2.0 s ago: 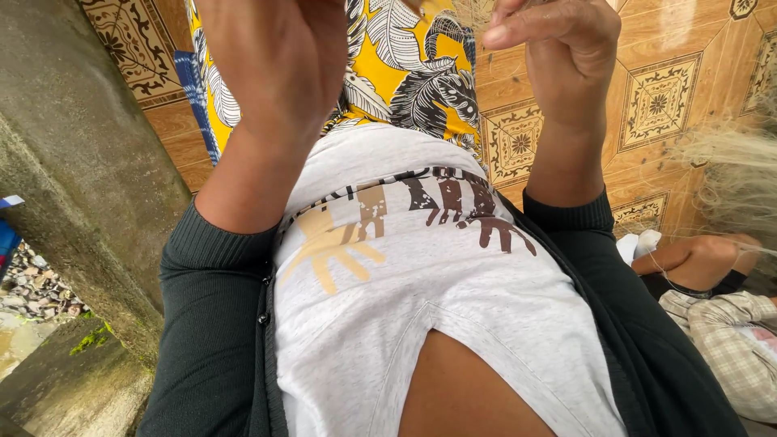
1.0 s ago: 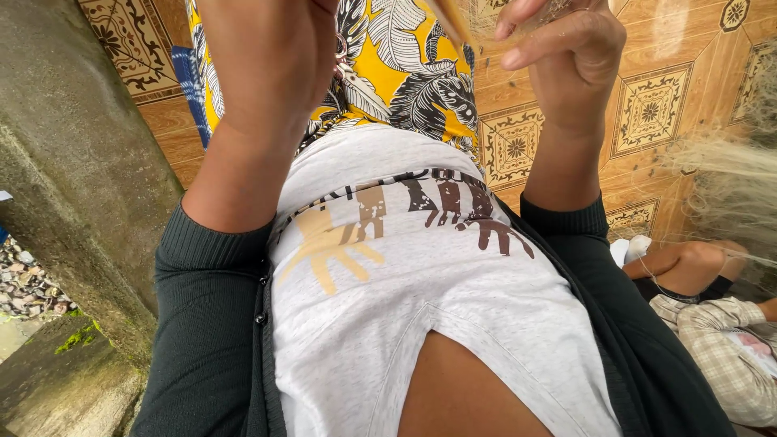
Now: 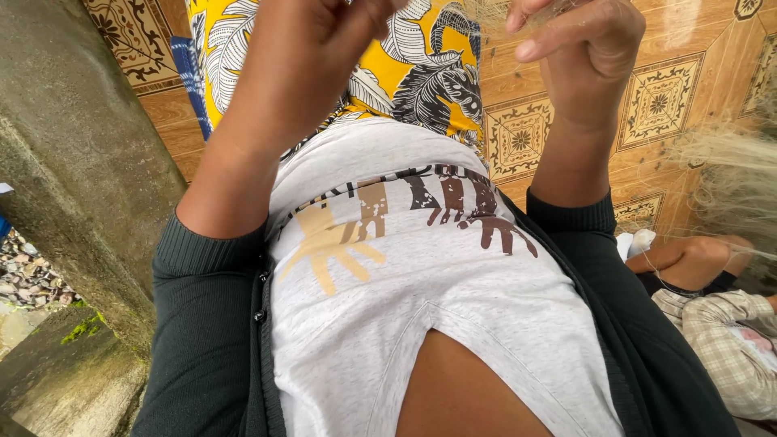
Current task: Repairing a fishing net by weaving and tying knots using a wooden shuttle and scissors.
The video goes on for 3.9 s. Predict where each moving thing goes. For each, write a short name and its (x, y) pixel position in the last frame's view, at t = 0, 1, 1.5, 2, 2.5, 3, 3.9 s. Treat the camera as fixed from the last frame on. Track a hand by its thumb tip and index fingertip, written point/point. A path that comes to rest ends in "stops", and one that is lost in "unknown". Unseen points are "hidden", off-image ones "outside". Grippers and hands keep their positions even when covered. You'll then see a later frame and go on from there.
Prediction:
wooden netting shuttle: hidden (504, 47) (521, 40) (523, 42) (520, 45) (519, 47) (537, 70)
translucent fishing net: (734, 170) outside outside outside stops
left hand: outside/(359, 29) (485, 49)/(498, 36) (501, 42)/(520, 33) (501, 44)/(520, 35) (502, 44)/(513, 40) (500, 44)/(511, 41) (509, 64)/(532, 52)
right hand: (532, 7)/(527, 54) (520, 34)/(507, 69) (537, 36)/(509, 66) (544, 37)/(511, 67) (532, 41)/(513, 71) (530, 50)/(521, 78) (526, 55)/(534, 85)

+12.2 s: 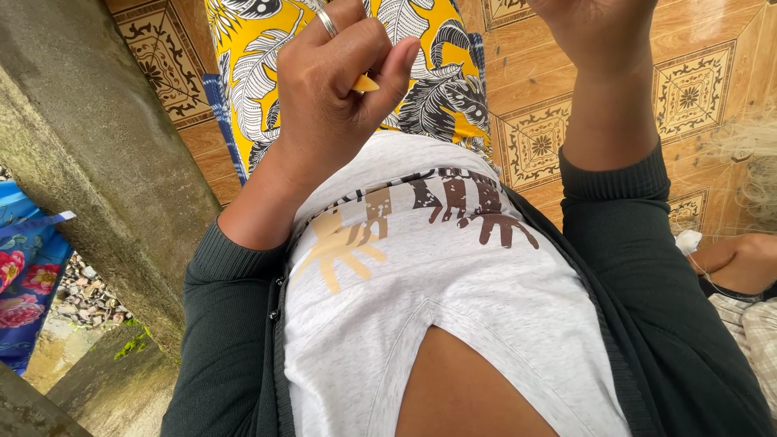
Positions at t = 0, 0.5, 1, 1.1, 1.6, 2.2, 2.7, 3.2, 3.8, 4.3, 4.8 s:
wooden netting shuttle: (364, 84) (371, 102) (352, 88) (343, 78) (332, 93) (376, 55) stops
metal scissors with maroon handles: hidden hidden (322, 55) (322, 55) (322, 55) (357, 88) (342, 113) (304, 92) (447, 102) (470, 71) (472, 70)
translucent fishing net: hidden hidden (721, 156) (718, 156) (681, 153) (692, 156) (708, 159) (725, 161) (726, 164) (743, 165) (749, 166)
left hand: (408, 37)/(368, 82) (400, 47)/(353, 88) (380, 68)/(406, 100) (358, 54)/(393, 79) (322, 106)/(339, 112) (311, 59)/(329, 53) (310, 104)/(318, 98) (310, 119)/(290, 92) (422, 134)/(416, 95) (441, 93)/(440, 54) (450, 94)/(437, 62)

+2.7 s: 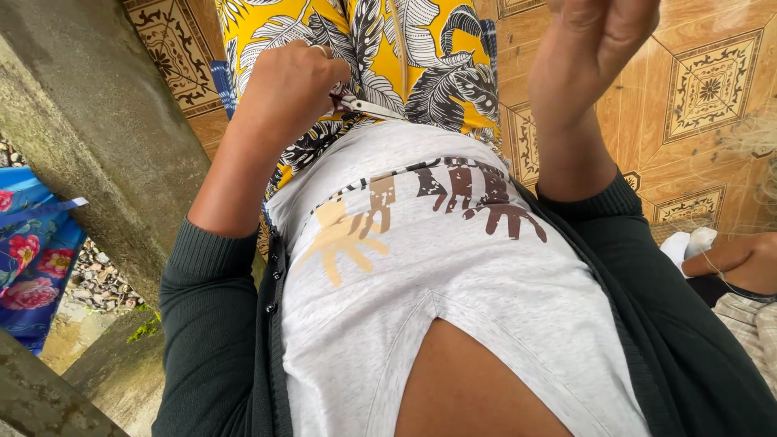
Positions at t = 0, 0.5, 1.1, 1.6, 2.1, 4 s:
metal scissors with maroon handles: (350, 103) (310, 80) (458, 92) (483, 59) (486, 58) (379, 99)
translucent fishing net: (734, 155) (751, 158) (752, 161) (770, 162) (776, 163) (755, 157)
left hand: (318, 94)/(326, 87) (317, 109)/(297, 80) (431, 125)/(425, 85) (452, 83)/(452, 41) (461, 84)/(448, 50) (373, 54)/(370, 62)

